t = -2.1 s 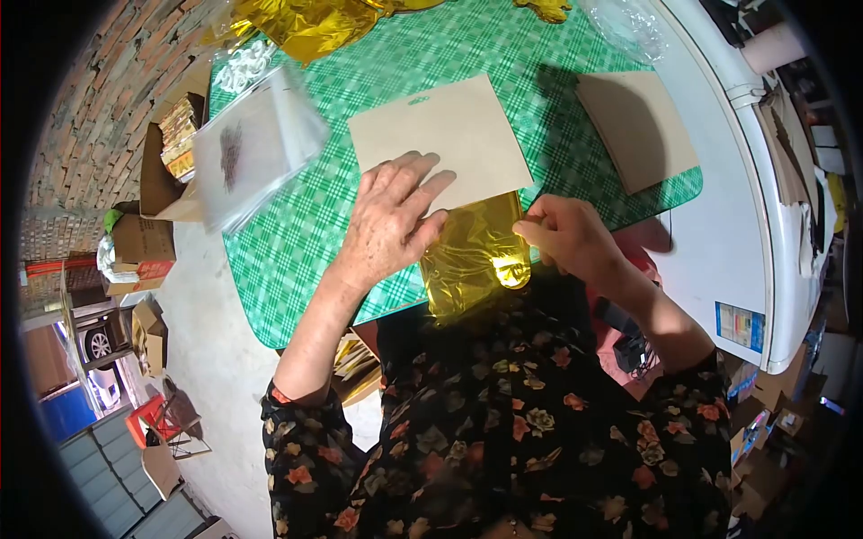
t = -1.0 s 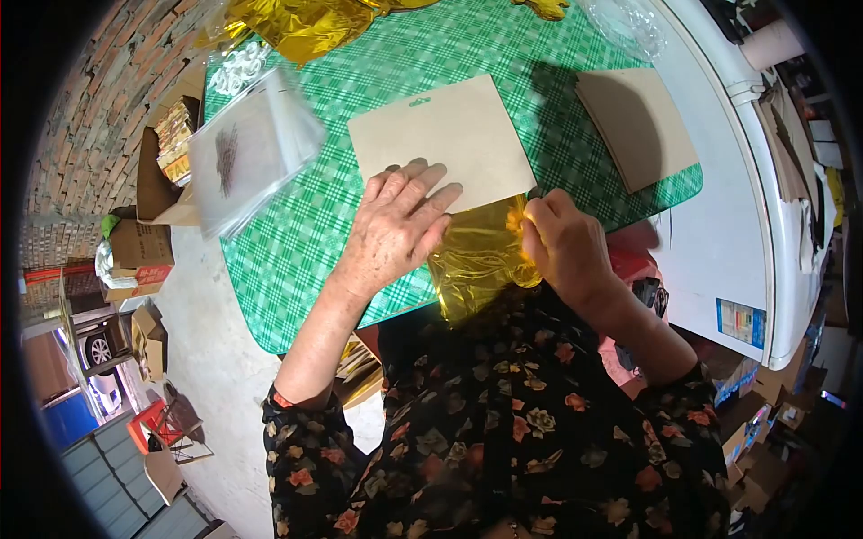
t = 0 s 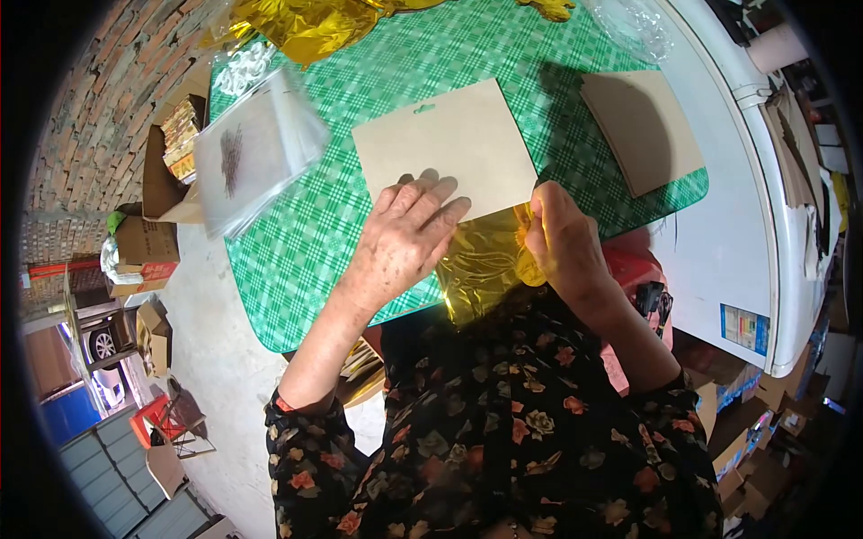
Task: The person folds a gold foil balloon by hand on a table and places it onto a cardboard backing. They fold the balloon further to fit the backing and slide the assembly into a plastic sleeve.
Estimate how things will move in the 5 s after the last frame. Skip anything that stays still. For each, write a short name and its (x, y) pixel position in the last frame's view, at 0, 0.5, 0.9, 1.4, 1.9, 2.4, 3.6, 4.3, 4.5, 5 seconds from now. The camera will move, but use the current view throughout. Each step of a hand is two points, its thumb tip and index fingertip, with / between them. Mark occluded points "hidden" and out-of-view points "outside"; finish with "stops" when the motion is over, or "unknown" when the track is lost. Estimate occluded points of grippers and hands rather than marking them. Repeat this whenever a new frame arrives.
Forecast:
gold foil balloon: (488, 261) (487, 263) (487, 263) (488, 264) (495, 269) (471, 176) (491, 277) (482, 278) stops
beige cardboard backing with hang slot: (445, 156) (445, 156) (445, 156) (445, 156) (440, 171) (434, 171) (434, 171) (434, 171) (434, 171) (450, 173)
left hand: (444, 230)/(462, 203) (466, 219)/(473, 196) (464, 221)/(485, 197) (466, 219)/(489, 199) (464, 224)/(486, 200) (459, 203)/(443, 141) (462, 259)/(476, 218) (429, 272)/(452, 229) (425, 285)/(438, 211) (418, 283)/(420, 212)
right hand: (531, 228)/(540, 207) (533, 229)/(539, 209) (535, 230)/(540, 211) (544, 277)/(530, 259) (522, 242)/(510, 227) (486, 176)/(490, 180) (536, 242)/(522, 224) (533, 244)/(521, 230) (529, 241)/(521, 232) (525, 241)/(521, 234)

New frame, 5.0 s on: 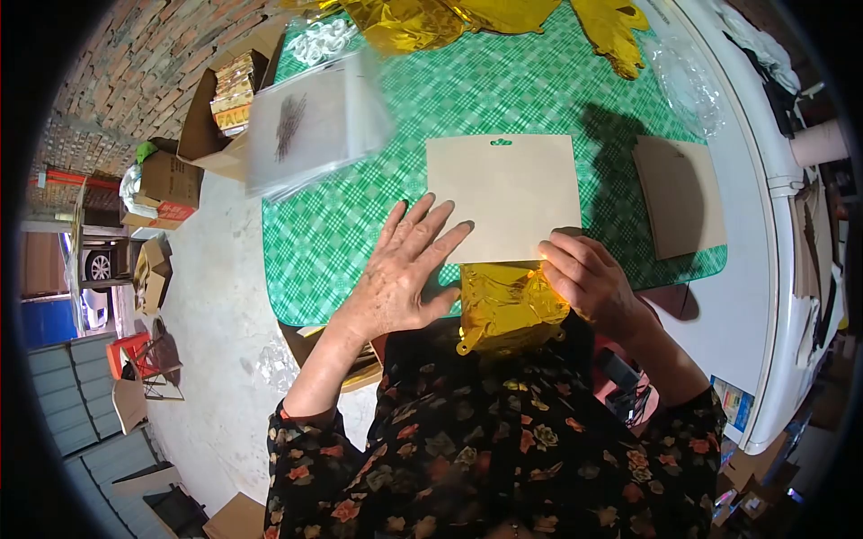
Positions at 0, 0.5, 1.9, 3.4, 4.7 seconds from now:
gold foil balloon: (510, 305) (510, 305) (510, 205) (501, 201) (506, 198)
left hand: (448, 292)/(469, 227) (453, 300)/(480, 254) (476, 229)/(461, 207) (533, 275)/(544, 224) (536, 278)/(540, 226)
right hand: (555, 277)/(554, 270) (558, 281)/(551, 268) (555, 236)/(566, 233) (542, 198)/(536, 169) (525, 203)/(516, 159)

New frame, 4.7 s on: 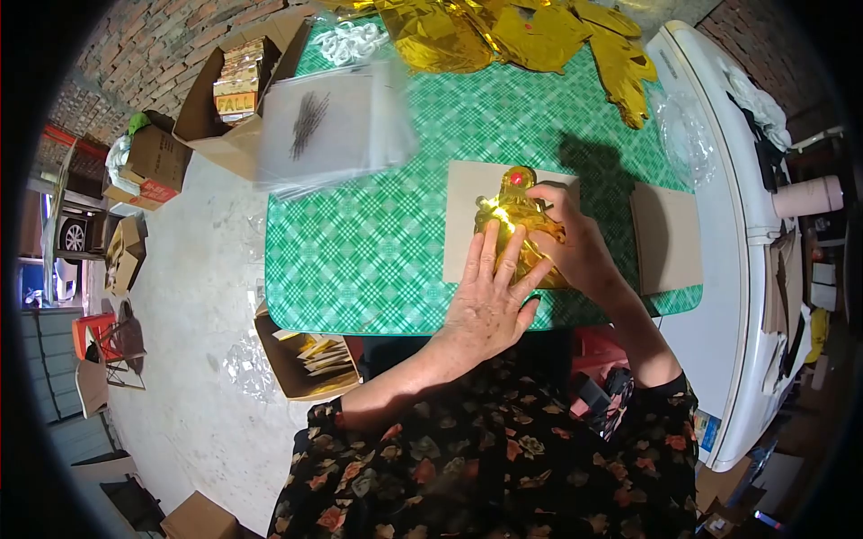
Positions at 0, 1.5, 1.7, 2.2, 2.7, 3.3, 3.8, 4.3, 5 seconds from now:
gold foil balloon: (519, 229) (516, 337) (516, 334) (517, 328) (515, 337) (516, 338) (521, 312) (523, 305) (514, 331)
left hand: (537, 304)/(547, 257) (484, 368)/(499, 350) (483, 365)/(499, 346) (482, 358)/(500, 341) (487, 356)/(501, 341) (487, 356)/(501, 339) (501, 341)/(499, 323) (488, 328)/(483, 309) (475, 331)/(484, 318)
right hand: (537, 236)/(535, 195) (548, 354)/(546, 346) (547, 352)/(547, 342) (578, 314)/(579, 284) (555, 316)/(557, 278) (550, 353)/(548, 343) (552, 329)/(558, 319) (557, 317)/(561, 307) (559, 324)/(557, 308)

